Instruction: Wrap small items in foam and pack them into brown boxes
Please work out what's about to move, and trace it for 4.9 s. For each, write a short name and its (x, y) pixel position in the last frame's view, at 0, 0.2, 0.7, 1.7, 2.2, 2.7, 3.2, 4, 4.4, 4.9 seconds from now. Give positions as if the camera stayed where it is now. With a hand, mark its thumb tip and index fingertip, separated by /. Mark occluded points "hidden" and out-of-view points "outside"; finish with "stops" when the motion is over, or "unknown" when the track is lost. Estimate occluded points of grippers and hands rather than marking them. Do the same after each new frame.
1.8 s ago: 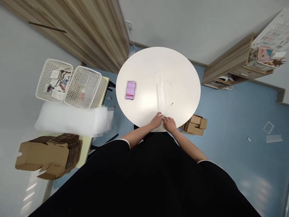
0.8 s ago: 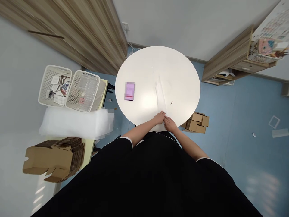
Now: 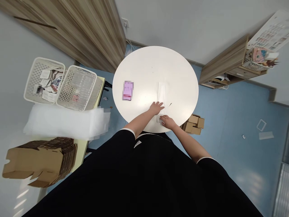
white foam wrap sheet: (161, 101) (161, 99) (162, 97) (163, 100) (160, 108) (161, 107) (161, 114) (160, 112) (161, 116) (161, 110)
left hand: (159, 112)/(164, 110) (159, 111)/(164, 108) (161, 108)/(163, 105) (159, 110)/(161, 106) (159, 121)/(160, 119) (158, 113)/(160, 111) (158, 123)/(159, 119) (158, 115)/(160, 112) (158, 119)/(159, 116) (160, 108)/(160, 108)
right hand: (163, 123)/(159, 119) (163, 121)/(159, 117) (162, 110)/(160, 111) (163, 115)/(161, 111) (162, 120)/(161, 117) (164, 116)/(163, 111) (162, 123)/(161, 118) (162, 117)/(161, 110) (163, 118)/(161, 114) (164, 109)/(162, 106)

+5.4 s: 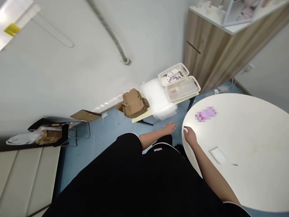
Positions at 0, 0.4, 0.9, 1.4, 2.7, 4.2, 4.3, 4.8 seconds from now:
white foam wrap sheet: (218, 156) (218, 156) hidden hidden (218, 152) (232, 162) stops
brown cardboard mailer box: (133, 102) (133, 102) (131, 103) (129, 99) (205, 135) (209, 140) stops
left hand: (175, 129)/(176, 127) (134, 116)/(135, 114) (125, 112)/(126, 113) (121, 107)/(123, 109) (187, 131)/(191, 125) (191, 134)/(197, 126) (190, 133)/(197, 126) (191, 136)/(197, 131)
right hand: (185, 131)/(183, 127) (153, 115)/(152, 115) (143, 103)/(145, 103) (144, 101)/(145, 102) (211, 155)/(214, 148) (214, 147)/(215, 146) (213, 147)/(215, 146) (211, 147)/(212, 146)

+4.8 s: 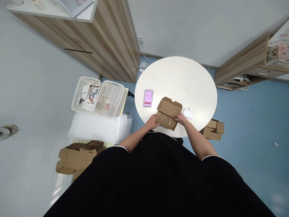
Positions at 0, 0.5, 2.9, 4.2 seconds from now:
white foam wrap sheet: (188, 113) (188, 113) (190, 118) (169, 117)
left hand: (159, 123)/(158, 115) (156, 118)/(158, 113) (188, 119)/(186, 120) (162, 120)/(160, 119)
right hand: (174, 115)/(174, 113) (174, 114)/(174, 114) (191, 120)/(193, 119) (178, 107)/(177, 105)

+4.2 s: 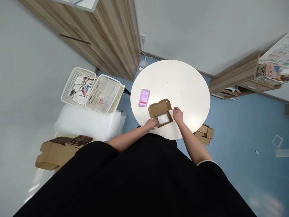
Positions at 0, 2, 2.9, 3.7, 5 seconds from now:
brown cardboard mailer box: (161, 113) (167, 114) (167, 113) (167, 111) (215, 145)
left hand: (155, 121)/(153, 120) (159, 115)/(158, 115) unknown
right hand: (173, 110)/(171, 108) (170, 122)/(169, 121) (170, 122)/(174, 116) (169, 119)/(170, 109) (215, 148)/(215, 146)

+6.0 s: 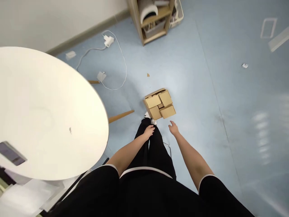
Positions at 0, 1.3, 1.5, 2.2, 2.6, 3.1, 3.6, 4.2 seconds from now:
right hand: (169, 125)/(169, 120) (171, 112)/(171, 110) (170, 115)/(171, 114) outside outside outside outside outside

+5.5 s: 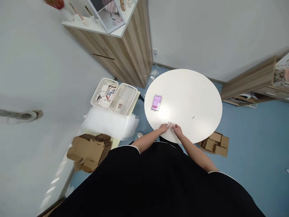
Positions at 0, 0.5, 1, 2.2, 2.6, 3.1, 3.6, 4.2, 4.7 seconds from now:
small clear plastic case: (171, 126) (171, 128) (171, 128) (171, 128) (171, 128) (170, 131) (179, 132) (170, 127) (170, 127)
white foam wrap sheet: (108, 124) (108, 124) (109, 122) (170, 119) (177, 113) (175, 117) (174, 117) (175, 116) (177, 116)
left hand: (172, 126)/(170, 125) (145, 124)/(145, 122) (123, 136)/(122, 132) (166, 126)/(170, 126) (166, 122)/(168, 121) (164, 124)/(166, 125) (161, 129)/(163, 121) (162, 123)/(163, 123) (167, 125)/(167, 125)

